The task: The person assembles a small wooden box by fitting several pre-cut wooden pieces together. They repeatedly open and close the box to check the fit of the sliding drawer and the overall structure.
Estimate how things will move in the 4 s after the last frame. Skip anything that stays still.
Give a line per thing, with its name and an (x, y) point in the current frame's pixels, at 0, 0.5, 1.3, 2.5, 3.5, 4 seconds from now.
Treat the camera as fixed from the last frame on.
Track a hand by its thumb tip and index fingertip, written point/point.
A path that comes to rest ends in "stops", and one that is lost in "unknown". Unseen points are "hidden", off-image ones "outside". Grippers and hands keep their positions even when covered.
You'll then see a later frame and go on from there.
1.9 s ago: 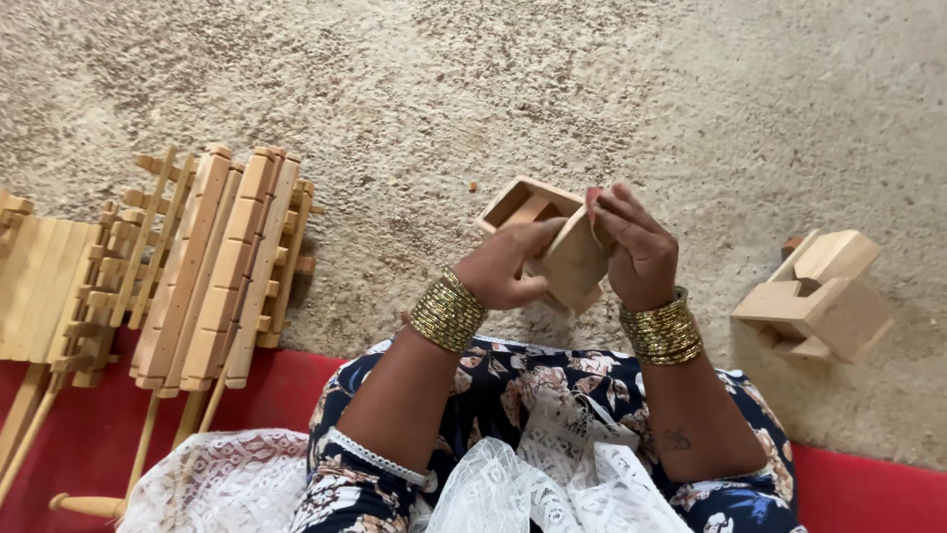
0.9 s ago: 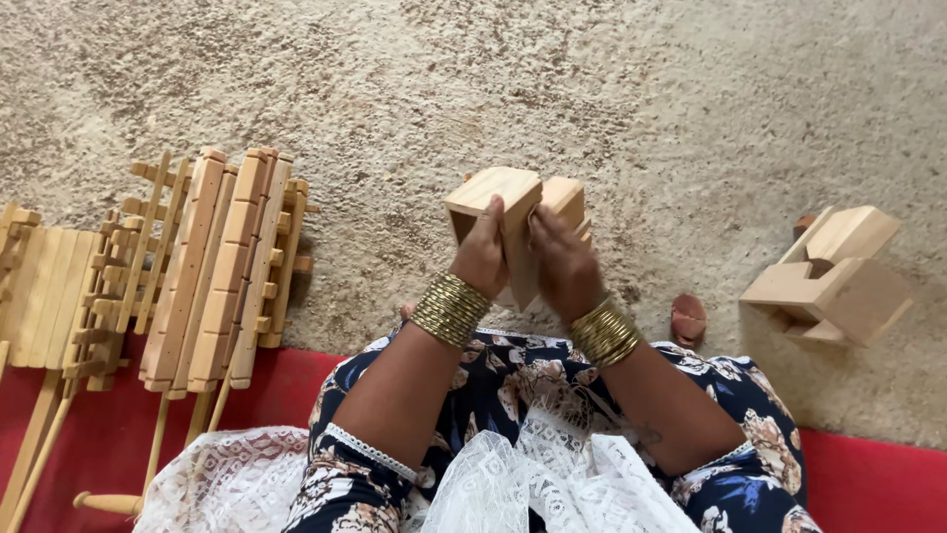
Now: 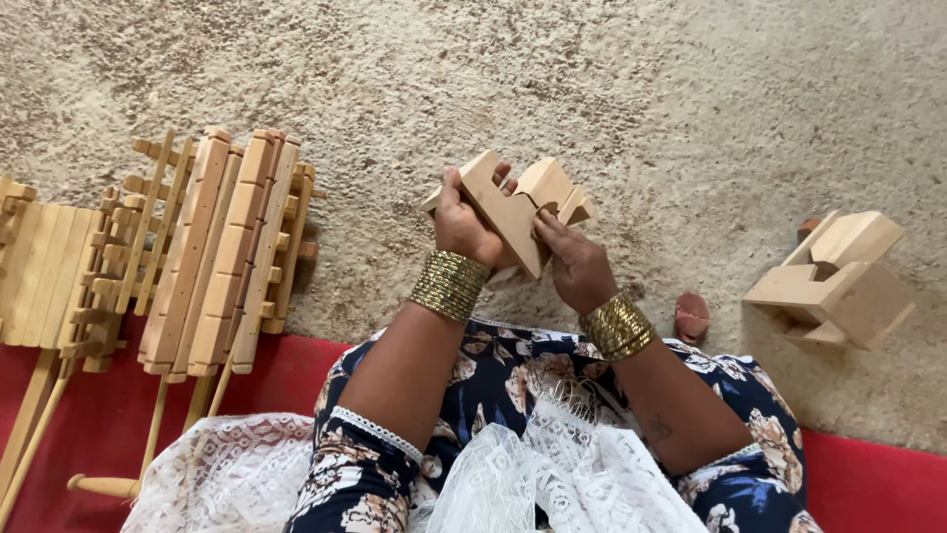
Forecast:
wooden box-shaped toy body: (511, 210) (511, 202) (504, 206) (507, 219) (498, 208) (507, 234)
small folded piece of sandpaper: (539, 225) (519, 238) (533, 225) (557, 212) (535, 266) (535, 243)
left hand: (448, 170)/(489, 158) (447, 172)/(490, 166) (471, 178)/(482, 165) (553, 262)/(541, 246) (518, 186)/(511, 210) (477, 183)/(499, 198)
right hand: (545, 242)/(529, 226) (523, 271)/(502, 256) (543, 238)/(530, 227) (560, 221)/(561, 201) (535, 286)/(520, 268) (533, 271)/(527, 252)

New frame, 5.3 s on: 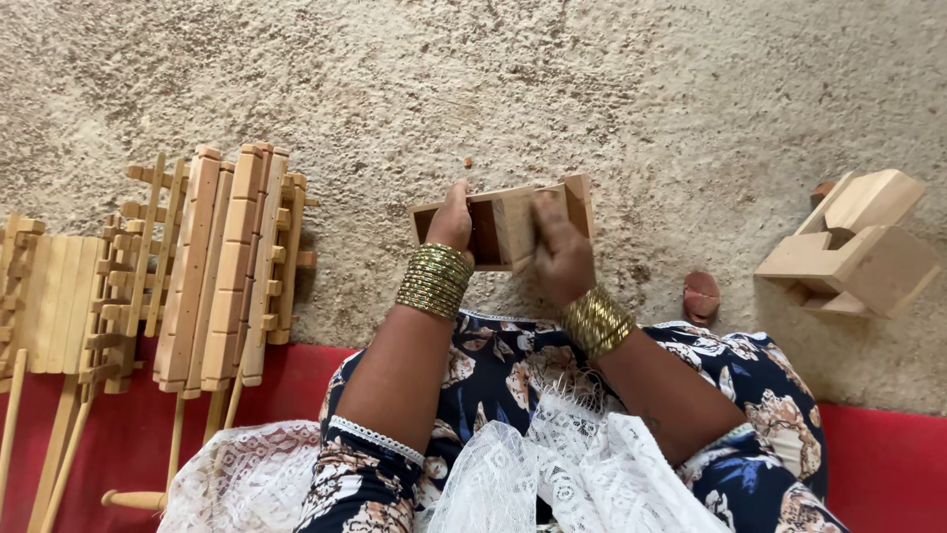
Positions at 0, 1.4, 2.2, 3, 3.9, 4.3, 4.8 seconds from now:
wooden box-shaped toy body: (503, 224) (510, 202) (504, 225) (496, 162) (504, 179) stops
small folded piece of sandpaper: (542, 201) (541, 198) (582, 171) (589, 230) (579, 206) (588, 211) hidden
left hand: (459, 178)/(480, 193) (462, 169)/(488, 172) (487, 173)/(503, 199) (485, 165)/(489, 151) (479, 163)/(507, 170) (485, 170)/(496, 166) (483, 173)/(476, 149)
right hand: (543, 228)/(530, 203) (547, 224)/(533, 202) (582, 187)/(579, 174) (584, 240)/(572, 224) (584, 213)/(578, 199) (591, 215)/(586, 208) (560, 226)/(556, 230)

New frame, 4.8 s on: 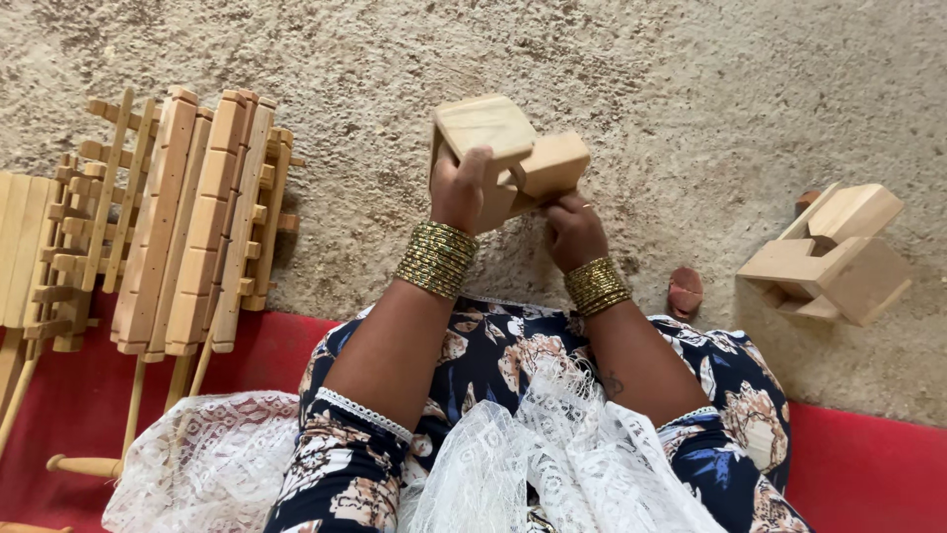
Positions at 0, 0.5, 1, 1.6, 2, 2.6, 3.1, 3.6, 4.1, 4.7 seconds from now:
wooden box-shaped toy body: (506, 157) (508, 161) (512, 166) (521, 174) (529, 182) (526, 179) (529, 189) stops
small folded piece of sandpaper: hidden hidden hidden hidden (605, 181) (601, 179) (605, 190) (588, 211) stops
left hand: (482, 148)/(475, 122) (485, 154)/(462, 121) (518, 176)/(501, 141) (536, 199)/(527, 145) (538, 212)/(533, 153) (538, 207)/(532, 152) (530, 221)/(535, 176) (521, 187)/(495, 188) (526, 182)/(502, 181) (518, 173)/(497, 181)
right hand: (551, 211)/(547, 214) (547, 206)/(545, 208) (554, 197)/(547, 180) (573, 179)/(577, 161) (603, 178)/(597, 175) (602, 178)/(599, 173) (606, 186)/(598, 185) (595, 220)/(586, 226) (591, 219)/(586, 214) (595, 224)/(587, 217)

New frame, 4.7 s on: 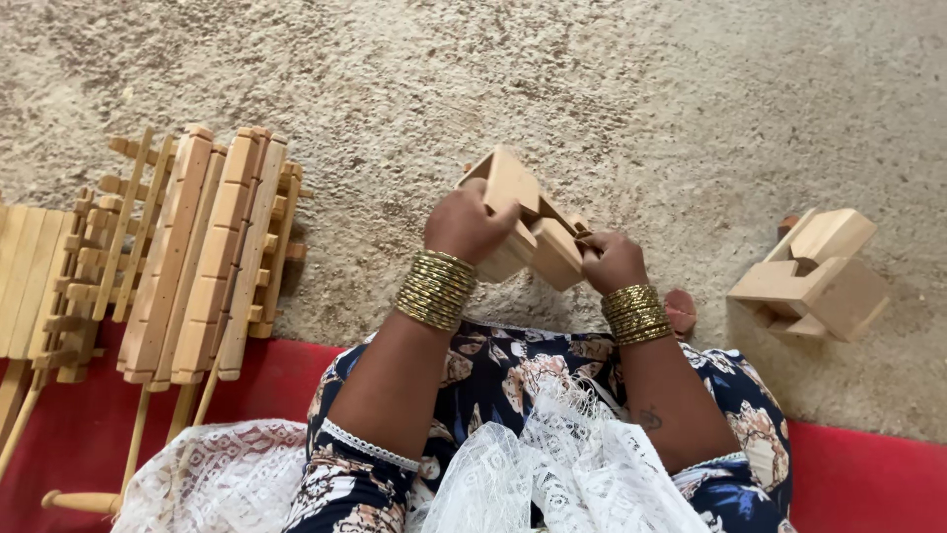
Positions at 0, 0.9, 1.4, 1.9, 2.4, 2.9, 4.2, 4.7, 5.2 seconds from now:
wooden box-shaped toy body: (521, 219) (514, 218) (513, 219) (516, 221) (516, 224) (521, 225) (539, 237) (509, 217) (519, 214)
small folded piece of sandpaper: (584, 241) (552, 223) (571, 227) (595, 215) (558, 214) (546, 211) (559, 201) (531, 212) (513, 187)
left hand: (514, 204)/(493, 212) (526, 213)/(502, 209) (510, 200)/(485, 205) (495, 211)/(491, 208) (516, 224)/(508, 215) (553, 271)/(525, 222) (551, 321)/(544, 276) (526, 240)/(512, 201) (503, 199)/(529, 196)
right hand: (587, 252)/(579, 245) (560, 233)/(554, 225) (574, 240)/(567, 231) (596, 229)/(587, 219) (557, 232)/(556, 213) (557, 218)/(550, 210) (576, 208)/(558, 211) (554, 233)/(548, 231) (497, 257)/(508, 260)

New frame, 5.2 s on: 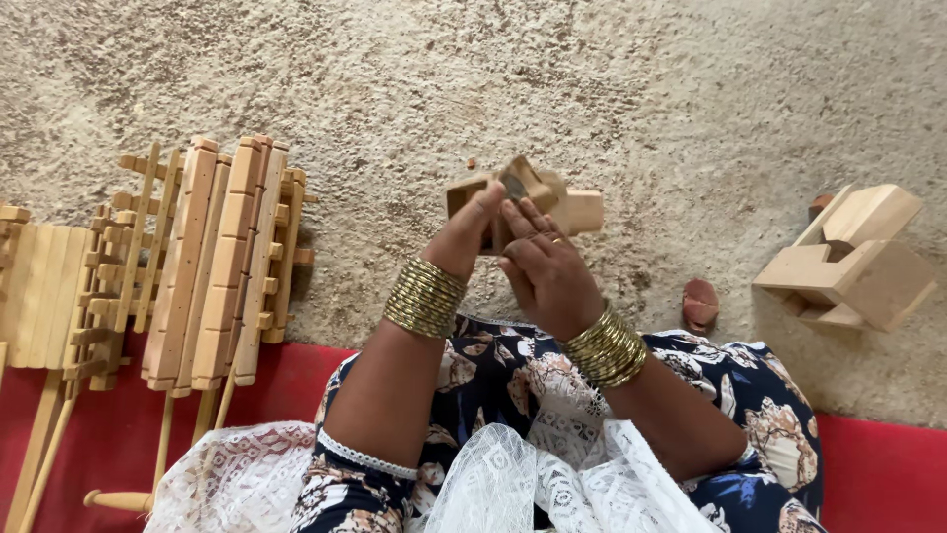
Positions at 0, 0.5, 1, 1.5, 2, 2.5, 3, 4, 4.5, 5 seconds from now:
wooden box-shaped toy body: (525, 207) (508, 220) (517, 199) (520, 195) (519, 196) (522, 202) (524, 207) (518, 207) (464, 190) (472, 192)
small folded piece of sandpaper: (516, 181) (537, 182) (522, 217) (511, 227) (543, 202) (552, 212) (554, 209) (555, 187) (486, 243) (542, 197)
left hand: (507, 193)/(536, 188) (529, 207)/(552, 204) (498, 181)/(529, 176) (489, 177)/(513, 173) (491, 179)/(517, 174) (517, 193)/(542, 186) (552, 258)/(550, 214) (563, 242)/(561, 247) (395, 156)/(433, 145) (421, 156)/(454, 139)
right hand: (503, 254)/(515, 256) (544, 217)/(546, 186) (520, 242)/(529, 229) (528, 224)/(527, 209) (541, 215)/(535, 206) (556, 218)/(544, 209) (576, 218)/(557, 196) (570, 203)/(557, 185) (504, 259)/(484, 250) (552, 221)/(539, 207)

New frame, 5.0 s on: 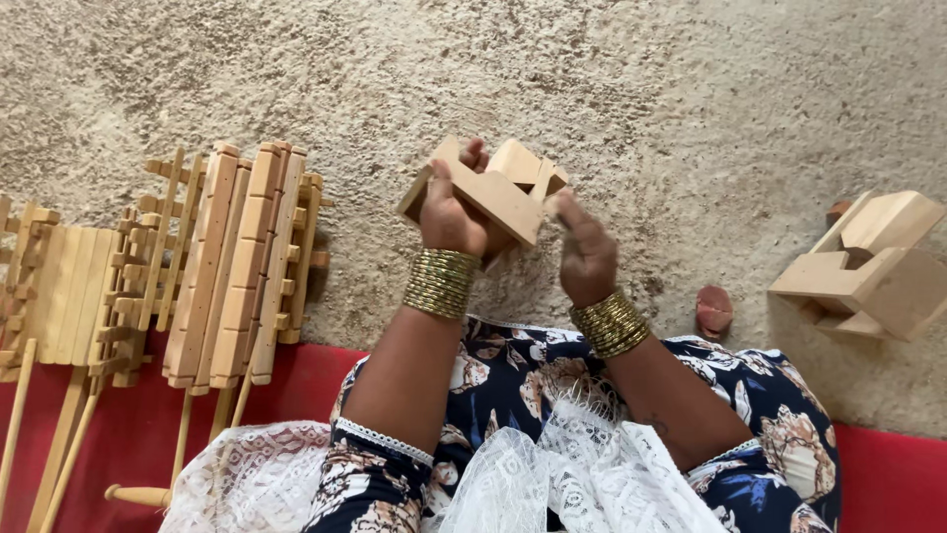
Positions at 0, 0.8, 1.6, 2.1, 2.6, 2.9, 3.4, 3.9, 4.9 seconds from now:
wooden box-shaped toy body: (485, 197) (493, 198) (512, 216) (504, 210) (511, 238) (502, 234) (516, 242) (520, 233) (514, 232)
small folded piece of sandpaper: (555, 203) (528, 239) (582, 208) (552, 264) (527, 276) (550, 231) (561, 236) (528, 281) (546, 216)
left hand: (435, 161)/(468, 145) (446, 167)/(490, 149) (500, 181)/(533, 210) (477, 170)/(513, 181) (421, 189)/(489, 197) (416, 189)/(481, 195) (530, 192)/(518, 199) (514, 175)/(525, 212) (487, 174)/(504, 175)
right hand: (565, 226)/(552, 212) (543, 250)/(524, 265) (588, 219)/(573, 227) (557, 285)/(544, 291) (541, 283)/(535, 272) (550, 244)/(545, 229) (557, 241)/(553, 221) (527, 293)/(528, 294) (543, 249)/(535, 220)

